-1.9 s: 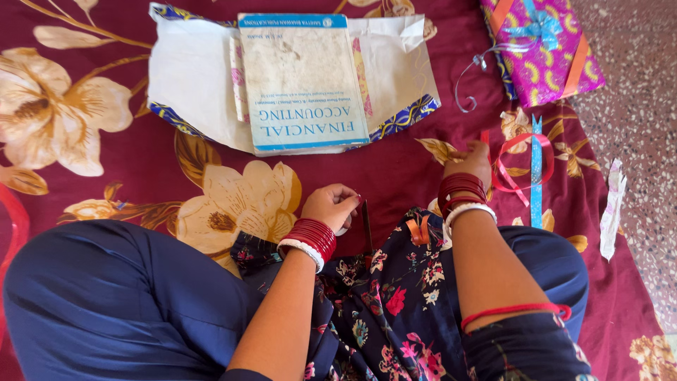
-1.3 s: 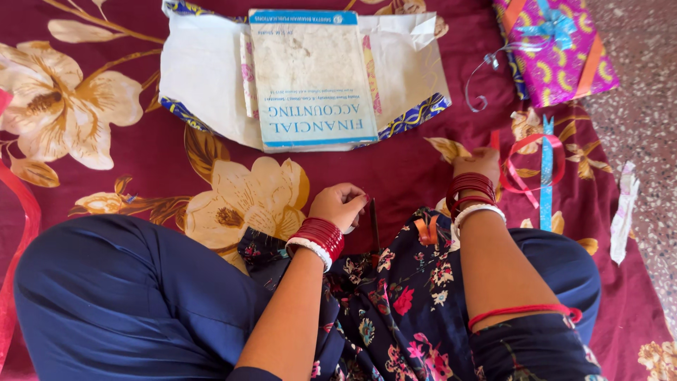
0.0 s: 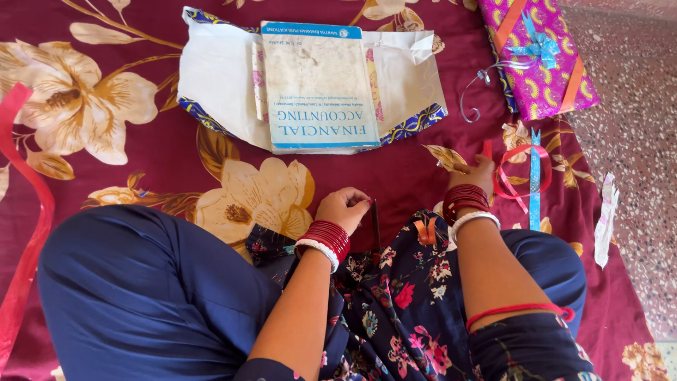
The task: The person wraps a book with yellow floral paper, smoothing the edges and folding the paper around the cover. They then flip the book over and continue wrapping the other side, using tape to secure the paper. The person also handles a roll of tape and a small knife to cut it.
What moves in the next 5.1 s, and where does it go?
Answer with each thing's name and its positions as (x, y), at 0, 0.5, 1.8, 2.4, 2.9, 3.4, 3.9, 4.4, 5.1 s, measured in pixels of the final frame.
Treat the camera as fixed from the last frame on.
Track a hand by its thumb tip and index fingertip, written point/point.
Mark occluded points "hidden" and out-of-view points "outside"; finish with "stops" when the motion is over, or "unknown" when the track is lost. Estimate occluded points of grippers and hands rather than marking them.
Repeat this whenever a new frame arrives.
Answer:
left hand: (367, 201)/(367, 204) (369, 199)/(368, 204) (370, 198)/(369, 203) (370, 199)/(369, 205) (371, 200)/(371, 204) (371, 197)/(370, 201) (371, 198)/(370, 202) (379, 208)/(381, 202) (375, 212)/(366, 195)
right hand: (456, 171)/(477, 155) (454, 167)/(472, 159) (455, 166)/(470, 155) (451, 165)/(472, 148) (467, 172)/(481, 157) (456, 164)/(468, 152) (462, 163)/(480, 151) (400, 200)/(400, 186) (387, 207)/(396, 200)

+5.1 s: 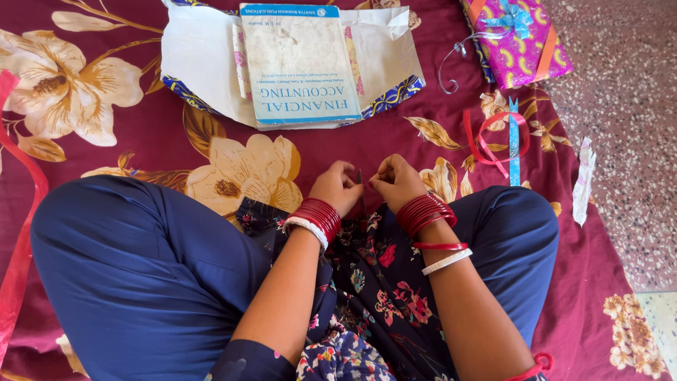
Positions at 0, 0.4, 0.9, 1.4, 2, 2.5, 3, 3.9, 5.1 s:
left hand: (361, 185)/(352, 170) (356, 184)/(355, 184) (355, 182)/(354, 185) (355, 181)/(354, 184) (351, 190)/(349, 189) (348, 176)/(349, 180) (350, 171)/(352, 181) (350, 171)/(352, 182) (355, 179)/(356, 173)
right hand: (373, 182)/(381, 174) (369, 183)/(372, 178) (369, 181)/(368, 178) (363, 184)/(367, 179) (365, 188)/(370, 180) (408, 148)/(410, 138) (436, 139)/(440, 133) (428, 140)/(447, 126) (364, 171)/(370, 164)

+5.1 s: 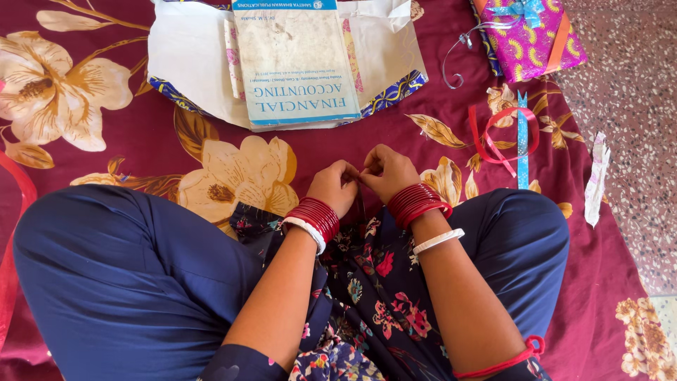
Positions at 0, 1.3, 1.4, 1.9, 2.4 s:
right hand: (363, 174)/(370, 167) (365, 185)/(361, 185) stops

